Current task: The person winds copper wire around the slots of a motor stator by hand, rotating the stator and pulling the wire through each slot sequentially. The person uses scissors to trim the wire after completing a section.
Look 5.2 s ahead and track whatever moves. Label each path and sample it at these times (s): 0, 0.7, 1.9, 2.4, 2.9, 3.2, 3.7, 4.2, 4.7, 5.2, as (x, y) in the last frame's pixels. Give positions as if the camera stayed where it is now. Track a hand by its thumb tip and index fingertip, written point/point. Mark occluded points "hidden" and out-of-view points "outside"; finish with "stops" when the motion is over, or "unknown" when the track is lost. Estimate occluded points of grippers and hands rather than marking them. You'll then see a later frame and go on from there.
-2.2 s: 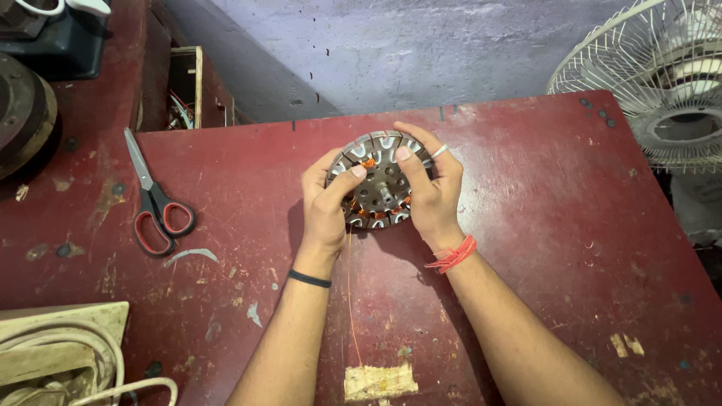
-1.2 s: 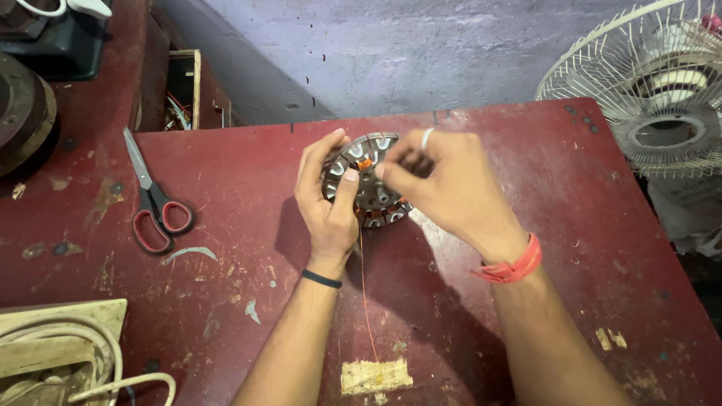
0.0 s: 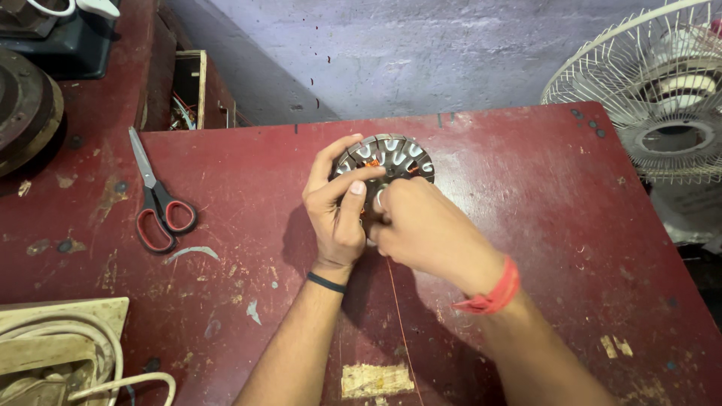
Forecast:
thin copper wire: (394, 288) (424, 254) (413, 248) (395, 245) (380, 228) (420, 244) (419, 252) (439, 287) (374, 197) (367, 218)
left hand: (361, 185)/(378, 166) (374, 183)/(374, 148) (369, 160)/(356, 141) (367, 168)/(359, 143) (367, 168)/(360, 147) (376, 171)/(367, 144) (375, 172)/(375, 150) (375, 173)/(374, 160) (378, 170)/(373, 156) (384, 173)/(379, 163)
right hand: (376, 227)/(390, 234) (386, 142)/(383, 126) (381, 156)/(372, 147) (383, 170)/(379, 174) (373, 155)/(370, 152) (399, 144)/(397, 145) (401, 148)/(401, 147) (416, 200)/(415, 200) (375, 262)/(376, 257) (315, 385)/(318, 380)

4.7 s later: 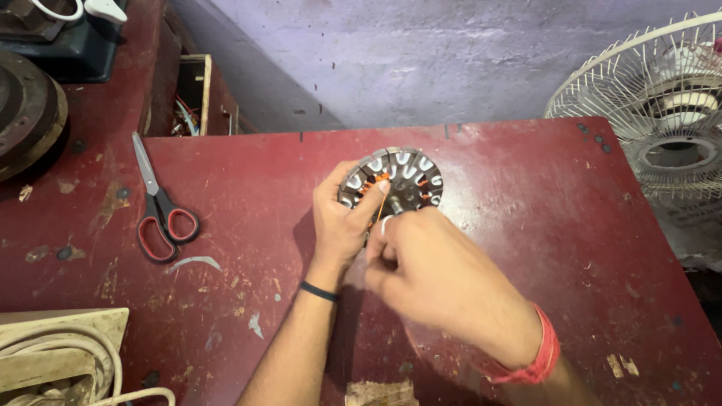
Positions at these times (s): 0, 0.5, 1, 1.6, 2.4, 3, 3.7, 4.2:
thin copper wire: (380, 210) (373, 231) (365, 238) (376, 192) (423, 285) (393, 263) (394, 258) (393, 255)
left hand: (384, 182)/(378, 167) (390, 185)/(385, 174) (374, 182)/(374, 161) (363, 173)/(376, 161) (383, 204)/(392, 187) (371, 192)/(362, 155) (369, 189)/(361, 149) (355, 177)/(376, 158)
right hand: (380, 275)/(381, 270) (319, 401)/(321, 396) (416, 166)/(424, 137) (402, 175)/(407, 176) (419, 254)/(408, 254) (404, 157)/(402, 151) (396, 170)/(404, 155) (392, 170)/(398, 160)

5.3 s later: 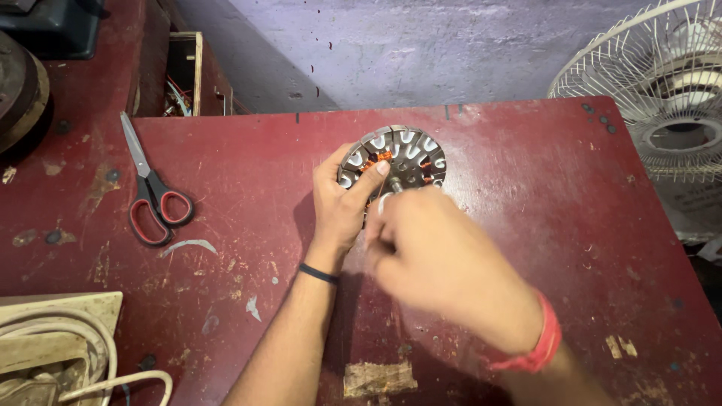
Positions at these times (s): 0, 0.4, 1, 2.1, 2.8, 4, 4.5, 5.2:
thin copper wire: (376, 197) (360, 236) (344, 293) (414, 251) (416, 249) (433, 264) (375, 198) (377, 188)
left hand: (385, 164)/(383, 155) (387, 167)/(385, 162) (353, 155)/(361, 120) (361, 155)/(369, 145) (362, 159)/(366, 129) (375, 163)/(383, 151) (384, 166)/(380, 152) (377, 161)/(375, 140)
right hand: (379, 251)/(378, 250) (318, 387)/(331, 386) (372, 171)/(394, 176) (399, 136)/(408, 139) (401, 153)/(404, 150) (416, 192)/(412, 190) (366, 264)/(370, 272) (411, 145)/(431, 84)

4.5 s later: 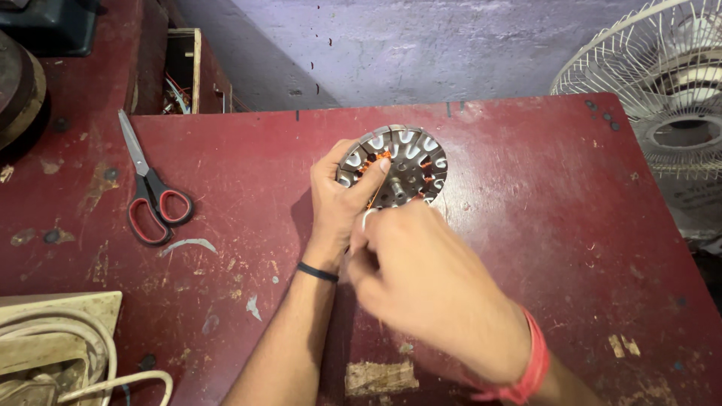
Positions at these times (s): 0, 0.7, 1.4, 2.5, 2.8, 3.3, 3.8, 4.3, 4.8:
thin copper wire: (376, 196) (377, 187) (379, 191) (361, 272) (382, 235) (419, 256) (416, 256) (413, 257) (416, 265)
left hand: (385, 164)/(381, 150) (378, 159)/(375, 138) (385, 159)/(382, 143) (362, 170)/(373, 127) (376, 185)/(405, 162) (369, 183)/(361, 137) (375, 185)/(386, 130) (381, 185)/(381, 124) (367, 155)/(374, 122)
right hand: (367, 263)/(370, 271) (412, 143)/(432, 81) (397, 157)/(417, 100) (397, 162)/(406, 164) (409, 212)/(403, 212) (414, 134)/(427, 122) (407, 128)/(408, 124) (410, 143)/(410, 128) (402, 137)/(405, 137)

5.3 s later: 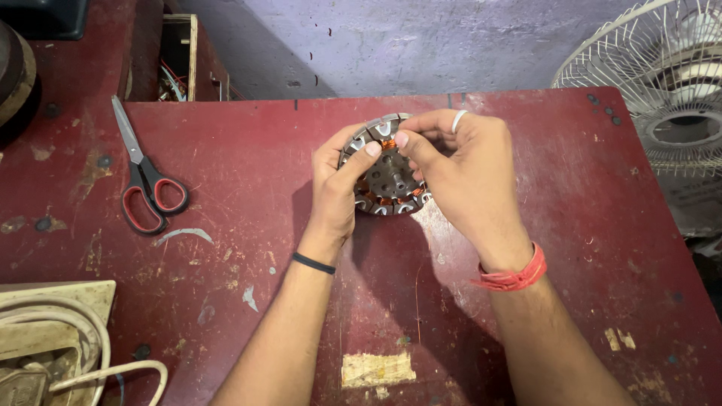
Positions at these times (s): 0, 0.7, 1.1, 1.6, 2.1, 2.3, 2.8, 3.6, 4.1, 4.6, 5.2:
thin copper wire: (419, 268) (470, 275) (389, 185) (358, 233) (383, 181) (380, 180) (344, 264) (390, 174) (416, 258) (398, 251) (517, 216)
left hand: (375, 146)/(383, 126) (381, 149)/(388, 136) (394, 150)/(390, 141) (396, 151)/(390, 144) (381, 148)/(384, 125) (382, 146)/(384, 128) (385, 147)/(387, 138) (357, 151)/(379, 125) (363, 159)/(388, 152) (378, 141)/(381, 119) (387, 137)/(383, 122)
right hand: (401, 134)/(399, 130) (429, 187)/(422, 186) (399, 219)/(395, 212) (315, 363)/(321, 358) (427, 134)/(436, 84) (402, 149)/(418, 89) (397, 149)/(412, 105) (388, 198)/(393, 199) (426, 151)/(416, 145) (405, 136)/(405, 119) (643, 260)/(588, 266)

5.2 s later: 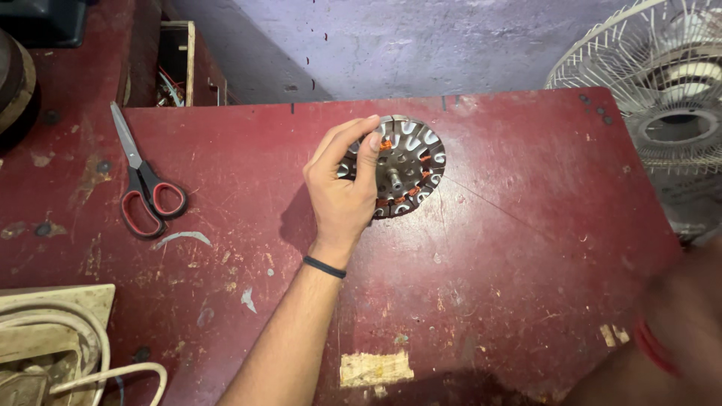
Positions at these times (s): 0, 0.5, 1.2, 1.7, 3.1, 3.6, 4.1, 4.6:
thin copper wire: (496, 206) (405, 168) (432, 208) (429, 217) (449, 253) (388, 162) (395, 176) (374, 191)
left hand: (377, 135)/(373, 120) (365, 139)/(373, 121) (365, 156)/(378, 128) (367, 165)/(388, 121) (363, 145)/(367, 121) (362, 149)/(377, 137) (372, 150)/(373, 130) (387, 151)/(382, 143)
right hand: (615, 246)/(564, 254) (403, 150)/(410, 151) (414, 126)/(418, 124) (400, 119)/(397, 113) (397, 143)/(397, 133) (401, 171)/(402, 169) (419, 200)/(416, 200) (383, 269)/(369, 262)

